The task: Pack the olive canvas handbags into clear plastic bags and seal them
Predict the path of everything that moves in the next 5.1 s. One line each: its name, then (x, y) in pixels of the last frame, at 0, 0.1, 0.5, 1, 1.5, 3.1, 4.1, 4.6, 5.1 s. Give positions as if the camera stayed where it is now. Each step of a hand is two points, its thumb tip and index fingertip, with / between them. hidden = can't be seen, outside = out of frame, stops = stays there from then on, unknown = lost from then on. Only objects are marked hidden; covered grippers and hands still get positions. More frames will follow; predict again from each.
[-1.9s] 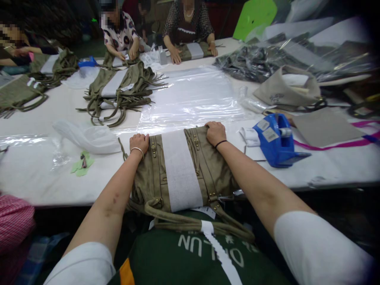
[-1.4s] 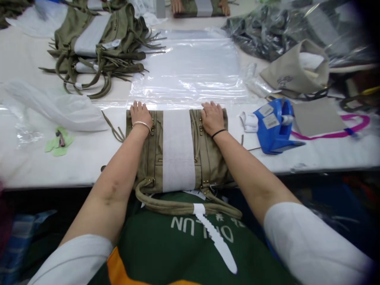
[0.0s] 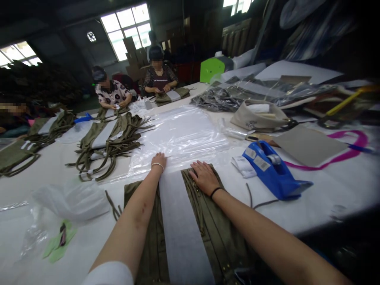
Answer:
clear plastic bag: (180, 139) (178, 139) (177, 140) (181, 139) (179, 141) (171, 148) (175, 149) (174, 148) (172, 152)
left hand: (165, 158)/(164, 155) (164, 157)/(163, 158) (166, 151)/(164, 154) (163, 145)/(162, 148) (189, 166)/(188, 169) (128, 172)/(132, 174) (126, 181)/(132, 186) unknown

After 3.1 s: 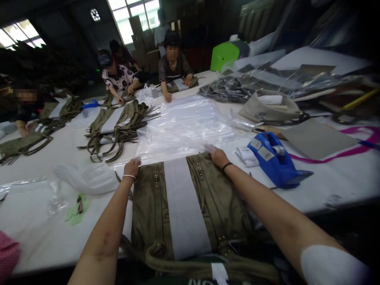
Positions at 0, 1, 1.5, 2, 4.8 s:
olive canvas handbag with white paper band: (185, 206) (185, 206) (185, 206) (185, 206) (176, 155)
left hand: (136, 155)/(139, 158) (134, 164)/(139, 169) unknown

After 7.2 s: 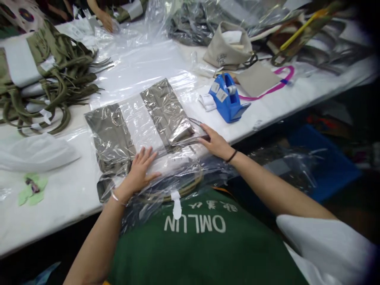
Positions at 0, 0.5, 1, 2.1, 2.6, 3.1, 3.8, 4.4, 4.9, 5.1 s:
olive canvas handbag with white paper band: (142, 127) (142, 127) (142, 127) (140, 126) (139, 118) (136, 124) (136, 126) (134, 130) stops
clear plastic bag: (151, 149) (151, 147) (152, 144) (149, 141) (150, 134) (145, 140) (144, 141) (145, 143) stops
left hand: (156, 166)/(155, 150) (178, 182)/(180, 178) (160, 134)/(162, 136) (173, 155)/(178, 148) (175, 146)/(174, 146) (177, 141)/(178, 138) (173, 147)/(171, 142) (159, 157)/(160, 158) (168, 171)/(165, 158) (164, 168)/(166, 163)
right hand: (196, 137)/(195, 124) (204, 162)/(195, 157) (192, 147)/(187, 139) unknown

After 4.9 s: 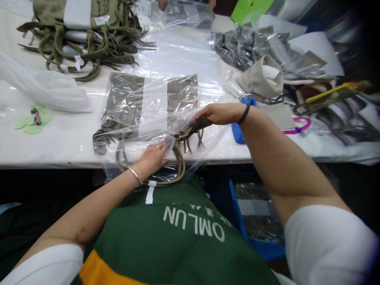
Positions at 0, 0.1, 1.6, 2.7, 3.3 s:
left hand: (168, 158)/(170, 146) (166, 153)/(169, 150) (169, 136)/(173, 132) (104, 169)/(115, 147) (90, 185)/(98, 171)
right hand: (195, 127)/(194, 124) (191, 124)/(192, 122) (173, 139)/(175, 140) unknown

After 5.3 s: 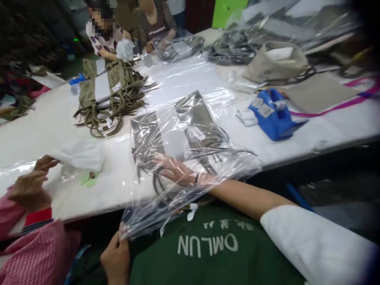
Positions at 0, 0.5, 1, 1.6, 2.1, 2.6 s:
olive canvas handbag with white paper band: (172, 133) (180, 136) (177, 134) (177, 137) stops
clear plastic bag: (181, 162) (192, 159) (199, 154) (198, 157) (188, 156) (185, 156)
left hand: (125, 226)/(130, 230) (223, 177)/(224, 168) (234, 151)/(227, 153) (232, 145)/(235, 139) unknown
right hand: (162, 171)/(155, 162) (271, 176)/(285, 157) (304, 158)/(297, 151) (278, 196)/(276, 191) (260, 192)/(250, 187) (264, 200)/(249, 189)

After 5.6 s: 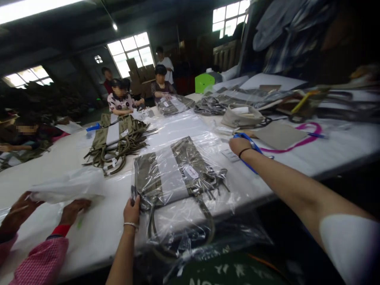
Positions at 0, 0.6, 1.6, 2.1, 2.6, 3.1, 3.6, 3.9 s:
strip of white barcode labels: (232, 145) (168, 204) (183, 207) (183, 208) (184, 211) (192, 185) (212, 169) (223, 160)
small white sticker: hidden hidden hidden hidden hidden (166, 196) (180, 192) (185, 200)
left hand: (138, 198)/(136, 199) (166, 204)/(169, 203) (182, 215)/(184, 208) (182, 214)/(185, 208) (179, 210)/(185, 207) (163, 191)/(164, 192) (180, 191)/(181, 193) (187, 202)/(189, 206)
right hand: (227, 140)/(231, 145) (177, 213)/(170, 196) (186, 211)/(187, 215) (185, 211)/(188, 213) (186, 208)/(185, 212) (199, 193)/(196, 193) (216, 168)/(212, 160) (187, 196)/(186, 199)

